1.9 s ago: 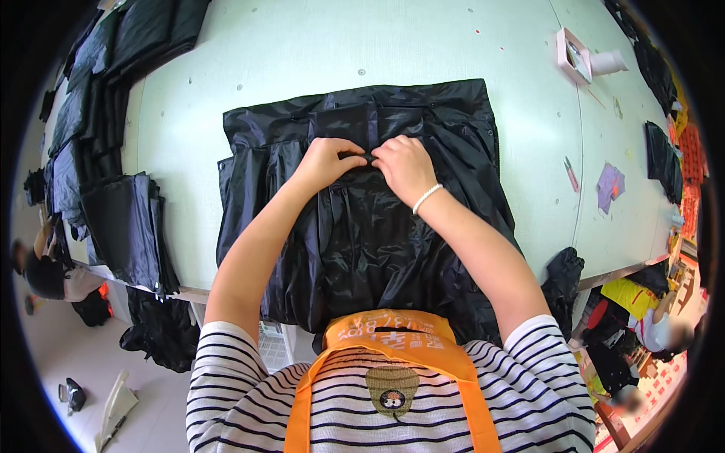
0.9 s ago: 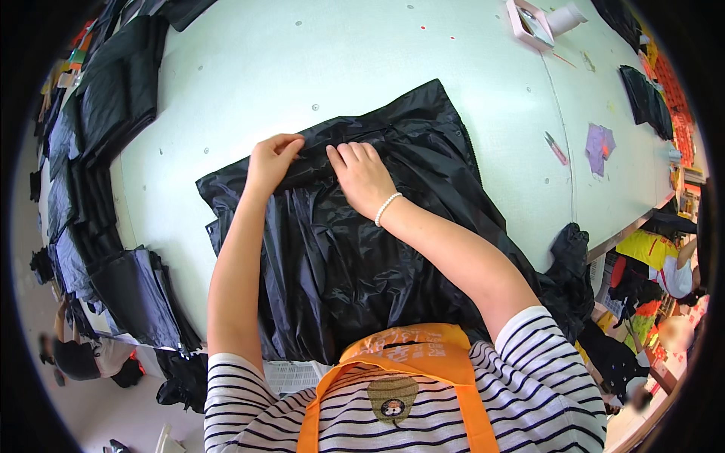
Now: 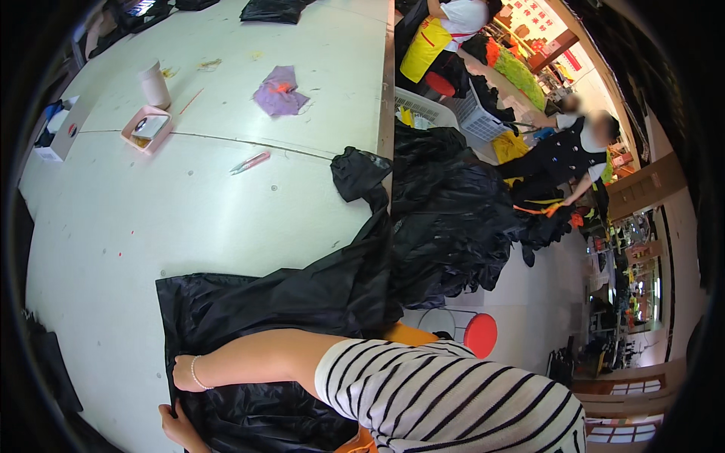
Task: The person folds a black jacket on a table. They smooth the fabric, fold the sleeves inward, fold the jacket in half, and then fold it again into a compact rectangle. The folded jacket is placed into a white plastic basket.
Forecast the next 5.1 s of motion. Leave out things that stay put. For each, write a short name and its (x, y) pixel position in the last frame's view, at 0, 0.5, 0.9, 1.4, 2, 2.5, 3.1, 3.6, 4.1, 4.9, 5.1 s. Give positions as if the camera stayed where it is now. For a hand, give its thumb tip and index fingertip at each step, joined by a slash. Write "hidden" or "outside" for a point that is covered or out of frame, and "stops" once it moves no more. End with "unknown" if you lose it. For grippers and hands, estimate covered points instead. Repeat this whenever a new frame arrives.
black jacket: (272, 351) (272, 379) (258, 402) (262, 394) (261, 393) (264, 394) (264, 382) (274, 374) (275, 400) (272, 445) (268, 448)
pink thread snips: (250, 163) (250, 163) (250, 163) (250, 163) (250, 163) (250, 163) (250, 163) (274, 161) (210, 389) outside outside
left hand: (173, 402)/(171, 412) (197, 439)/(194, 439) (204, 380)/(182, 374) (201, 360)/(176, 348) (183, 340)/(185, 346) (178, 345)/(183, 352) (196, 425)/(198, 429) outside outside outside outside
right hand: (193, 386)/(192, 383) (187, 396)/(181, 386) (181, 370)/(172, 368) (186, 327)/(173, 329) (181, 332)/(178, 333) (177, 327)/(174, 328) (177, 307)/(177, 307) (282, 162)/(278, 157) (203, 370)/(207, 368) outside outside

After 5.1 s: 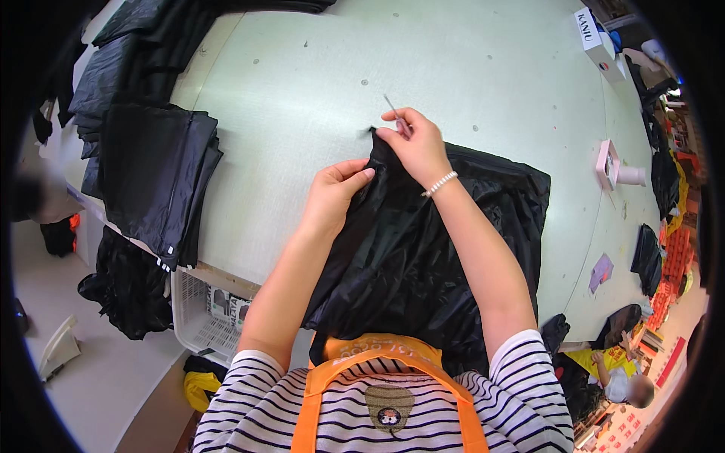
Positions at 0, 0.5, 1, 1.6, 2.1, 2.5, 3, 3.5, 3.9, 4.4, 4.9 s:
black jacket: (428, 249) (423, 240) (423, 246) (424, 249) (424, 251) (427, 252) (442, 251) (449, 256) (429, 247) (473, 256) (517, 261)
pink thread snips: (399, 118) (383, 142) (387, 162) (390, 166) (388, 168) (415, 144) (407, 159) (395, 169) (559, 205) (584, 220) (607, 229)
left hand: (369, 173)/(372, 165) (371, 170)/(372, 161) (368, 172)/(373, 164) (371, 175)/(376, 166) (370, 173)/(376, 166) (373, 176)/(378, 163) (364, 173)/(367, 166) (363, 177)/(365, 171) (302, 161)/(299, 142) (524, 200)/(525, 182) (565, 189)/(550, 193)
right hand: (381, 131)/(387, 126) (375, 155)/(382, 150) (394, 167)/(397, 160) (394, 168)/(398, 164) (390, 173)/(396, 162) (396, 149)/(403, 123) (380, 166)/(385, 162) (378, 164)/(386, 161) (542, 201)/(545, 198) (559, 202)/(554, 208) (572, 207)/(575, 200)

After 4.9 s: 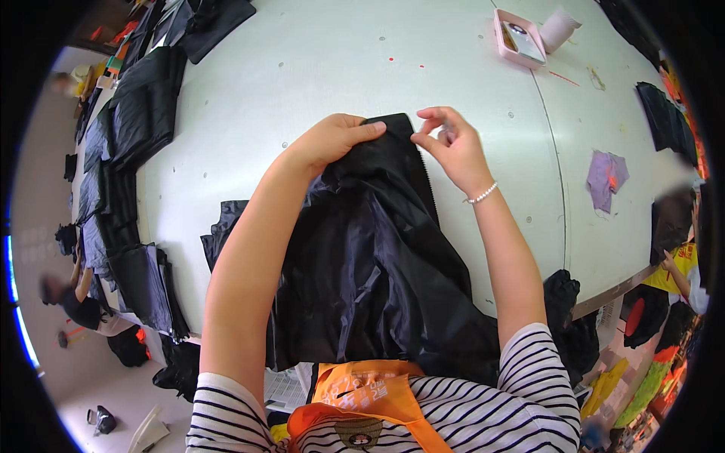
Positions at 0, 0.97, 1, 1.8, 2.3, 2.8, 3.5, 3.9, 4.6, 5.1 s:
black jacket: (362, 255) (364, 254) (364, 254) (364, 254) (366, 256) (364, 256) (369, 290) (358, 302) (277, 406) (308, 451)
pink thread snips: (446, 131) (403, 137) (409, 128) (389, 155) (409, 152) (430, 154) (421, 248) hidden hidden hidden
left hand: (382, 128)/(381, 145) (366, 127)/(368, 140) (367, 126)/(370, 139) (366, 126)/(369, 137) (362, 129)/(366, 137) (359, 133)/(364, 133) (349, 197)/(327, 206) (298, 246)/(279, 224) (227, 410)/(220, 387) (226, 451)/(217, 444)
right hand: (411, 140)/(416, 127) (382, 144)/(384, 145) (389, 138)/(389, 141) (387, 159)/(395, 154) (385, 142)/(391, 145) (402, 159)/(402, 158) (406, 226)/(399, 203) (353, 251)/(344, 233) (259, 353)/(239, 345) (344, 448)/outside

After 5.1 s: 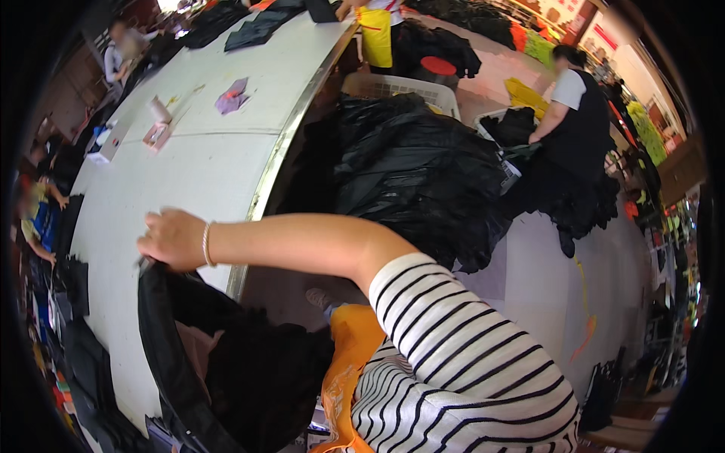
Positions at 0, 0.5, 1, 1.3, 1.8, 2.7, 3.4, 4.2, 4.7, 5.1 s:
black jacket: (232, 362) (135, 273) (104, 256) (136, 288) (173, 287) (158, 285) (190, 264) (177, 270) (173, 272) (169, 273)
pink thread snips: hidden hidden hidden hidden hidden hidden (275, 232) (234, 254) (218, 262) (211, 269)

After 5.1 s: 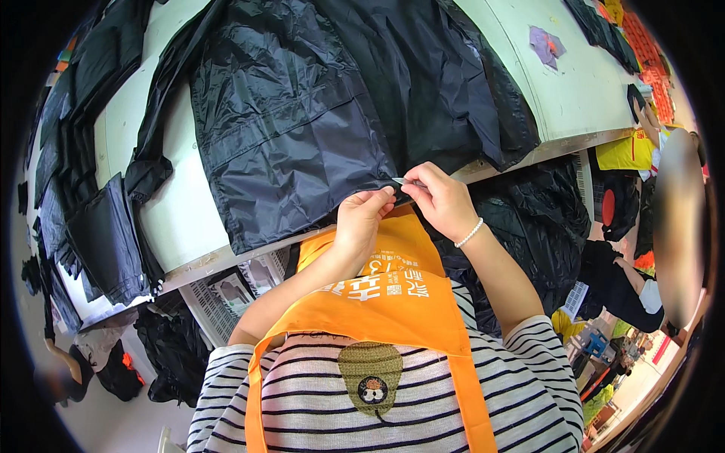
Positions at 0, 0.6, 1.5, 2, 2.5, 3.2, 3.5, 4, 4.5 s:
black jacket: (346, 102) (345, 105) (331, 87) (310, 93) (320, 90) (303, 99) (317, 98) (376, 80) (399, 85)
pink thread snips: (410, 183) (402, 184) (431, 174) (386, 155) (335, 138) (318, 156) (324, 148) (289, 151) (316, 153)
left hand: (386, 189)/(390, 191) (378, 191)/(389, 191) (155, 165)/(130, 183) (281, 199)/(287, 182) (267, 174)/(254, 159) (270, 170)/(276, 179) (283, 174)/(288, 181) (293, 172)/(288, 155) (312, 159)/(310, 151)
right hand: (406, 188)/(415, 181) (399, 192)/(402, 181) (421, 176)/(422, 164) (345, 139)/(342, 129) (327, 148)/(321, 134) (293, 171)/(297, 163) (301, 160)/(303, 149) (299, 161)/(303, 157) (325, 160)/(329, 157)

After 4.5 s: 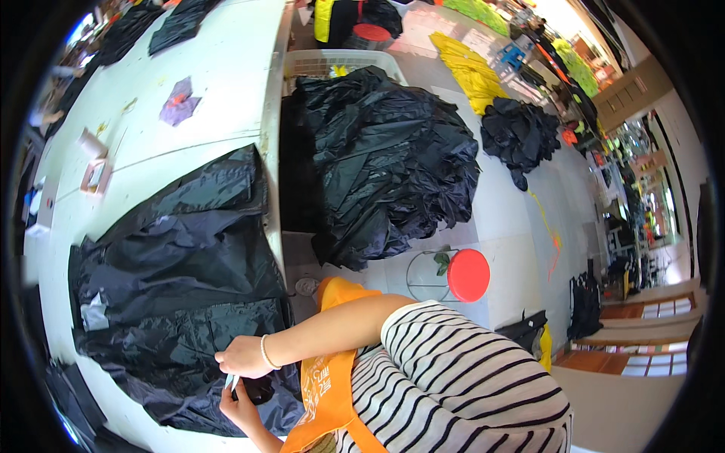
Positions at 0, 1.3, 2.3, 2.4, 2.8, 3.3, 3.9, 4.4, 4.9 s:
black jacket: (187, 300) (180, 373) (181, 378) (181, 377) (181, 375) (181, 380) (180, 382) (182, 377) (178, 395)
pink thread snips: (232, 379) (220, 395) (217, 388) (215, 389) (207, 398) (208, 405) (209, 405) (205, 382) (189, 403)
left hand: (238, 381)/(233, 378) (229, 403)/(226, 402) (222, 408)/(232, 403) (220, 409)/(227, 402) (222, 406)/(215, 403) (209, 418)/(210, 416) (210, 417)/(212, 416) (326, 434)/(324, 432) (249, 417)/(212, 428)
right hand: (238, 375)/(237, 369) (226, 400)/(219, 392) (222, 401)/(216, 396) (220, 401)/(213, 397) (209, 400)/(203, 402) (214, 410)/(206, 399) (213, 408)/(205, 399) (221, 402)/(214, 394) (208, 419)/(205, 411)

